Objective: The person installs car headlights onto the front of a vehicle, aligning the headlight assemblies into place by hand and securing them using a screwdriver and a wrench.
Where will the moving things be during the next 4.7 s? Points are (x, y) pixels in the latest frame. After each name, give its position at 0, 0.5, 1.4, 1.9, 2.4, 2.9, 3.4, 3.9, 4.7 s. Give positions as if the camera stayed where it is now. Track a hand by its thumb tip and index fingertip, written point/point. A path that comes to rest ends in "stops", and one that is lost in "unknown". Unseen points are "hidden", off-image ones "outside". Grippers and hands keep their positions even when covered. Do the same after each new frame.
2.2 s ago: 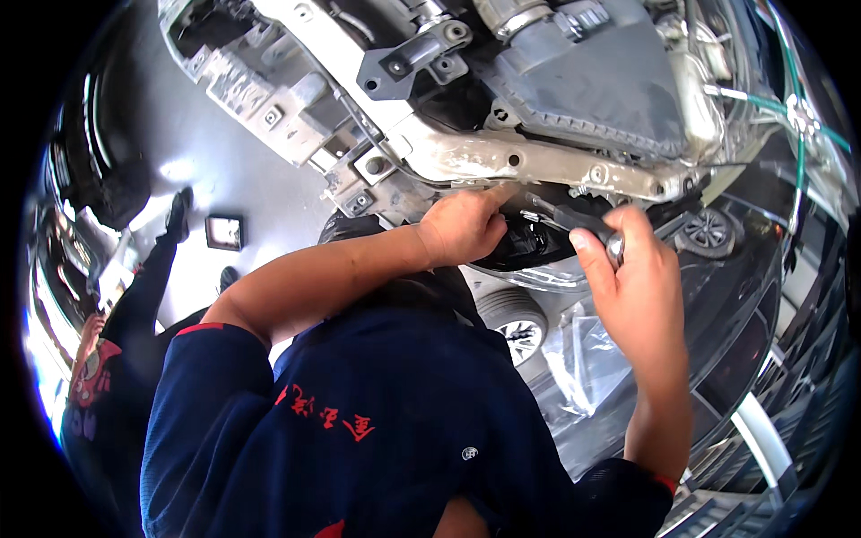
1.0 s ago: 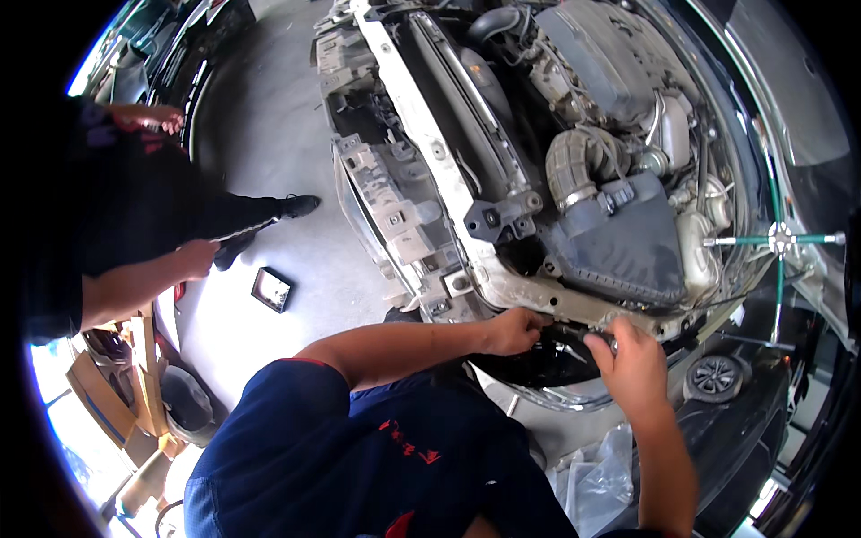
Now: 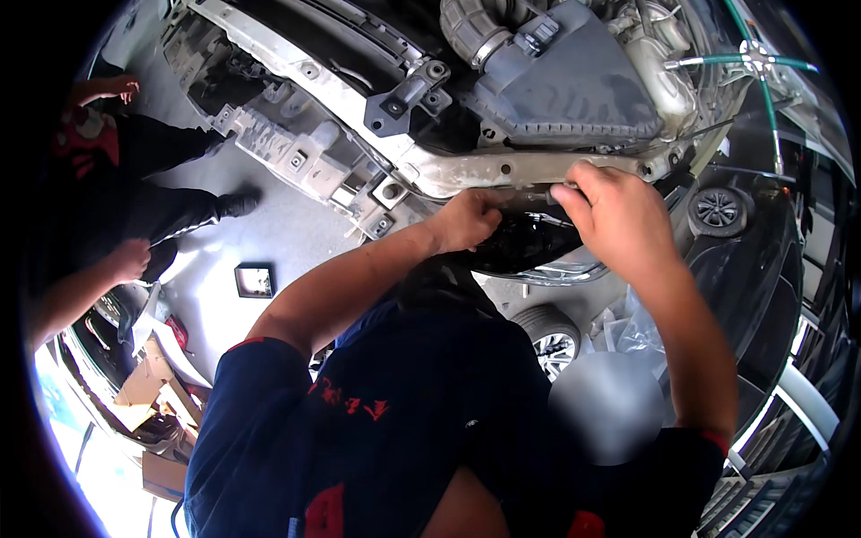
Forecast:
black-handled socket screwdriver with ratchet: (554, 196) (569, 197) (565, 202) (560, 212) (553, 216) (546, 216) (542, 217) (548, 211) (543, 208)
clear-lens headlight assembly: (538, 247) (536, 249) (591, 278) (581, 274) (567, 265) (557, 271) (550, 266) stops
left hand: (496, 219)/(510, 197) (497, 221)/(512, 199) (480, 252)/(485, 242) (503, 252)/(513, 218) (519, 222)/(536, 196) (519, 217)/(532, 198) (518, 223)/(534, 203) (523, 223)/(536, 204) (528, 223)/(537, 205)
right hand: (574, 199)/(578, 182) (562, 199)/(568, 176) (570, 202)/(553, 177) (569, 212)/(563, 186) (571, 215)/(556, 203) (559, 206)/(558, 194) (563, 210)/(560, 199) (565, 212)/(558, 187) (561, 233)/(567, 200)

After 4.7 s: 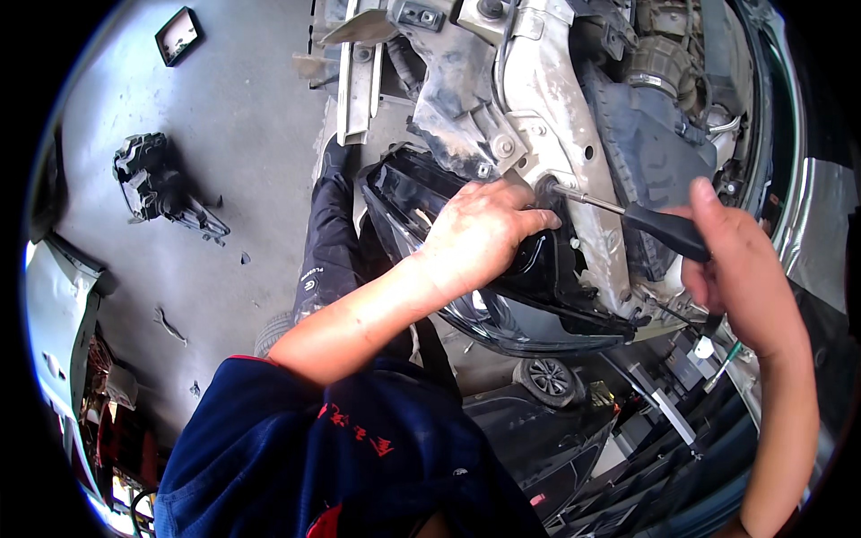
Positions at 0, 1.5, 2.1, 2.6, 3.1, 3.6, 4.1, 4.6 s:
right hand: (661, 265)/(664, 243) (670, 221)/(671, 261) (678, 217)/(681, 266) (663, 230)/(685, 227) (665, 221)/(675, 217) (652, 247)/(665, 247) (655, 240)/(668, 251) (653, 257)/(658, 252)

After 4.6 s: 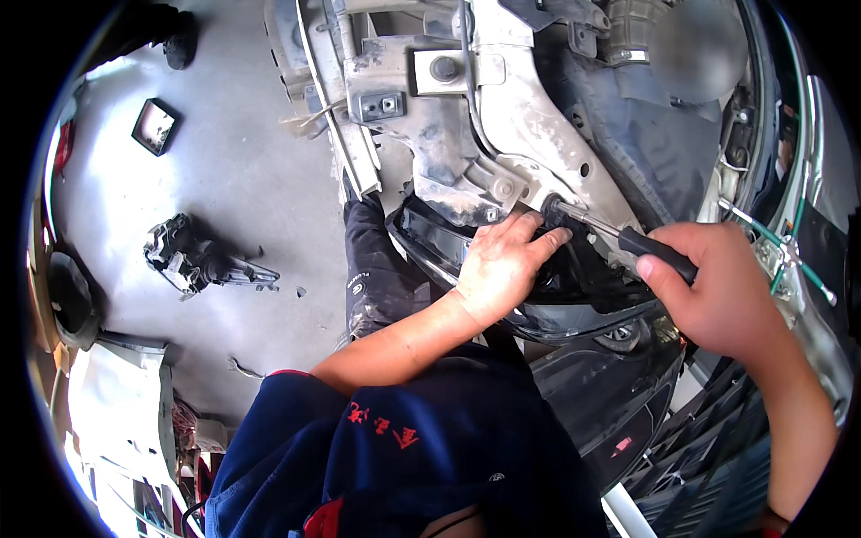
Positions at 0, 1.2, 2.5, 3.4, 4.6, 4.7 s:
black-handled socket screwdriver with ratchet: (638, 243) (656, 262) (483, 364) (514, 354) (403, 348) (396, 339)
clear-lens headlight assembly: (538, 289) (538, 292) (559, 281) (573, 293) (525, 278) (525, 278)
left hand: (530, 257)/(565, 232) (513, 247)/(558, 234) (480, 348)/(481, 339) (618, 299)/(634, 281) (583, 290)/(591, 279) (533, 301)/(540, 297)
right hand: (652, 275)/(660, 263) (679, 287)/(683, 276) (528, 332)/(507, 338) (552, 319)/(528, 335) (445, 329)/(429, 330) (432, 318)/(419, 318)

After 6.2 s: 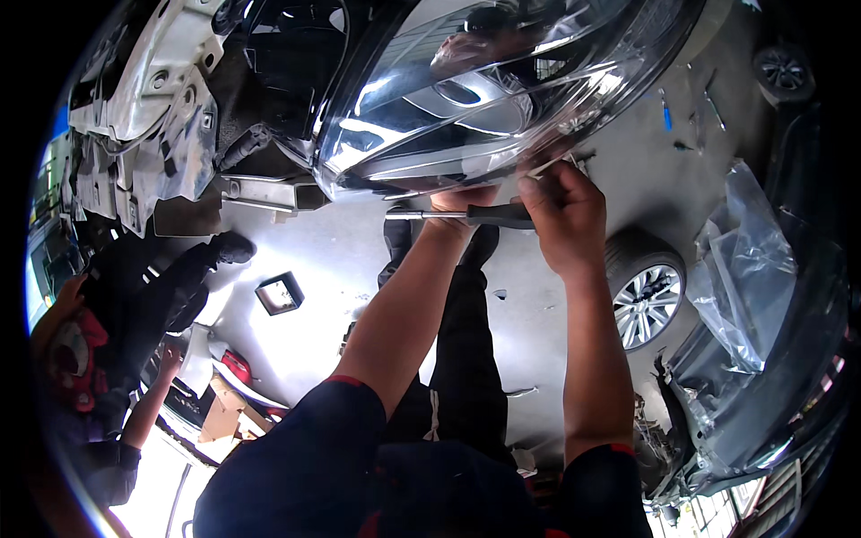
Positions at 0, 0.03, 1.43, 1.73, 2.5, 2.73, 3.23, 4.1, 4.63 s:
black-handled socket screwdriver with ratchet: (484, 215) (489, 213) (593, 231) (583, 188) (596, 153) (598, 138) (639, 161) hidden hidden
clear-lens headlight assembly: (464, 94) (469, 96) (274, 100) (263, 139) (417, 166) (422, 179) (409, 179) (418, 157) (423, 168)
left hand: (486, 154)/(498, 133) (465, 145)/(491, 129) (436, 145)/(459, 145) (442, 143)/(470, 138) (507, 159)/(507, 112) (514, 123)/(527, 113) (509, 116)/(516, 94) (529, 111)/(524, 114) (524, 118)/(515, 115)
right hand: (521, 179)/(525, 178) (523, 179)/(526, 180) (592, 212)/(581, 220) (588, 185)/(569, 181) (613, 152)/(595, 136) (626, 148)/(610, 129) (637, 138)/(628, 123) (562, 172)/(554, 171) (557, 175)/(550, 174)

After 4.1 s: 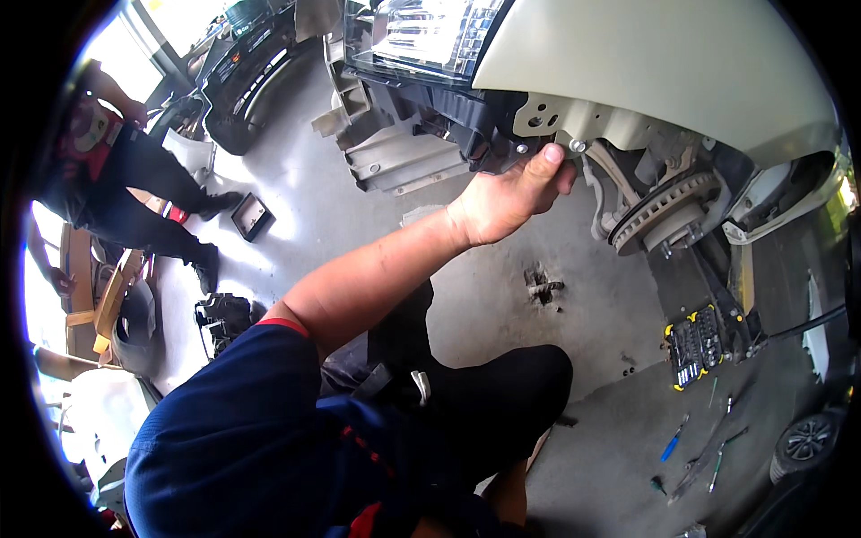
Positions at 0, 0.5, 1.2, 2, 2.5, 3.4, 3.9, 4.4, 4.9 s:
clear-lens headlight assembly: (424, 47) (416, 53) (413, 47) (433, 47) (440, 15) (350, 17) (354, 19) (465, 60) (481, 46)
left hand: (565, 146)/(560, 190) (554, 141)/(550, 188) (540, 135)/(546, 186) (451, 188)/(471, 188) (352, 129)/(368, 121) (379, 25)/(401, 26) (390, 20)/(418, 15) (398, 20)/(428, 14) (400, 20)/(411, 26)
right hand: (529, 414)/(523, 406) (522, 414)/(516, 408) (525, 412)/(521, 407) (580, 147)/(580, 129) (601, 162)/(577, 130) (611, 150)/(643, 159) (609, 155)/(641, 163) (590, 196)/(596, 154) (604, 160)/(598, 106)

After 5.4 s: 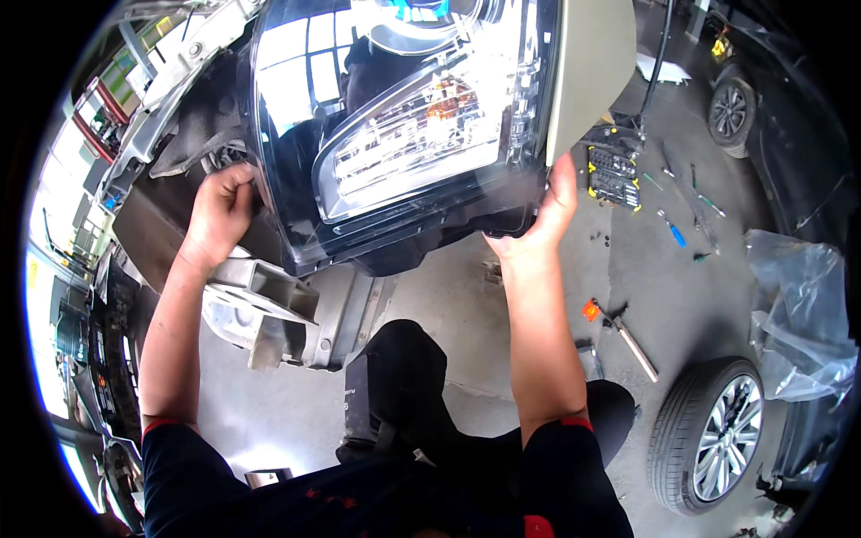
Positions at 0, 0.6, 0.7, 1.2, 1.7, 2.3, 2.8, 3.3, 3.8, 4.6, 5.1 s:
clear-lens headlight assembly: (401, 128) (387, 134) (375, 134) (142, 163) (133, 164) (171, 123) (259, 138) (388, 144) (406, 146) (378, 146) (383, 147)
small silver wrench: hidden hidden hidden hidden hidden hidden (536, 201) (552, 214) (555, 217) (550, 212) (551, 206)
left hand: (246, 186)/(260, 186) (238, 186)/(259, 184) (234, 188)/(252, 187) (191, 200)/(195, 188) (183, 196)/(188, 182) (196, 227)/(207, 206) (213, 219)/(216, 196) (240, 192)/(261, 182) (240, 190)/(260, 177) (234, 189)/(258, 181) (236, 191)/(255, 188)
right hand: (563, 140)/(525, 111) (567, 149)/(537, 123) (559, 152)/(543, 126) (550, 295)/(550, 293) (569, 359)/(578, 352) (597, 330)/(603, 321) (541, 220)/(550, 189) (558, 198)/(563, 155) (562, 203)/(580, 161) (546, 214)/(564, 165) (542, 220)/(560, 169)

